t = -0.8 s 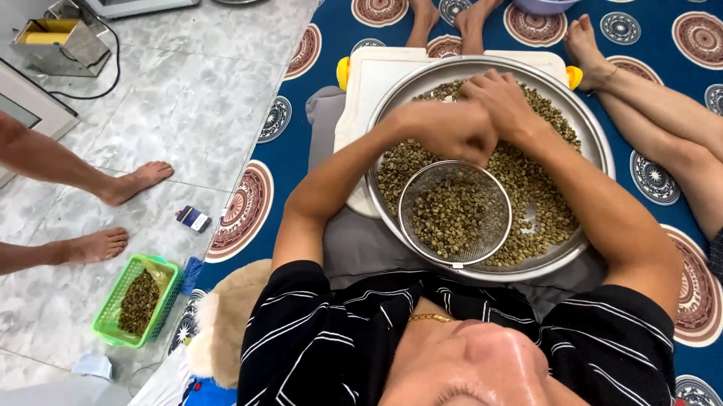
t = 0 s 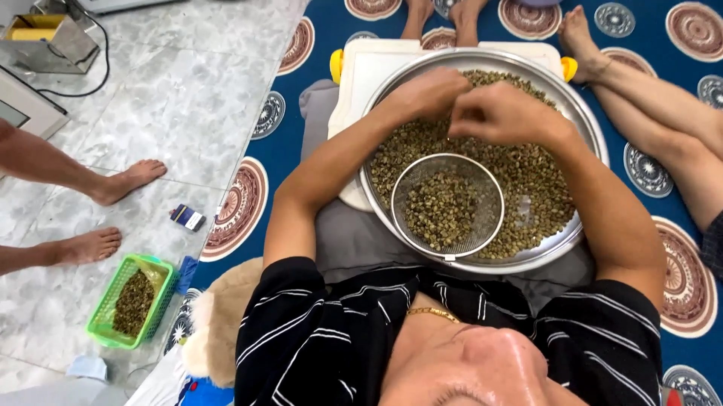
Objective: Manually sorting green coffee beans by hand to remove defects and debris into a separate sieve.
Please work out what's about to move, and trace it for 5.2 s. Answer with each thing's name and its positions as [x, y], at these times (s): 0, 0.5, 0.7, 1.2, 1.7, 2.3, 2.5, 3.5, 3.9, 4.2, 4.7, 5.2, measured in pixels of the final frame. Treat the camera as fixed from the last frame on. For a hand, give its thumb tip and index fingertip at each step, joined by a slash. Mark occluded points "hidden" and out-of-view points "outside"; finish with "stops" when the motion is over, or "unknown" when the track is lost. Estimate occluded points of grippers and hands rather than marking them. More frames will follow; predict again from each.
left hand: [457, 109]/[456, 113] [440, 96]/[442, 100] [452, 121]/[451, 99] [444, 95]/[448, 96] [452, 102]/[446, 106] [450, 102]/[453, 103] [452, 101]/[458, 102] [443, 115]/[451, 115] [446, 99]/[445, 99] [451, 102]/[446, 100] [444, 91]/[449, 94] [442, 94]/[444, 97]
right hand: [459, 134]/[460, 129] [464, 118]/[466, 113] [484, 97]/[479, 96] [481, 133]/[479, 122] [470, 121]/[471, 121] [484, 120]/[472, 115] [472, 129]/[467, 123] [462, 129]/[462, 125] [475, 114]/[473, 112] [480, 120]/[473, 118] [466, 115]/[478, 117] [476, 108]/[479, 105]

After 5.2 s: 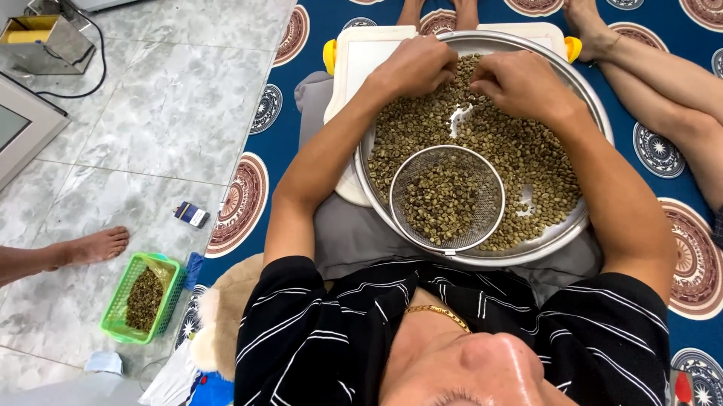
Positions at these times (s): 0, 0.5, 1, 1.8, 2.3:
left hand: [442, 72]/[445, 75] [445, 70]/[450, 67] [458, 146]/[472, 136] [448, 73]/[448, 79] [442, 103]/[445, 106]
right hand: [478, 85]/[481, 82] [483, 113]/[479, 108] [485, 90]/[490, 89] [475, 104]/[470, 93] [477, 91]/[483, 87]

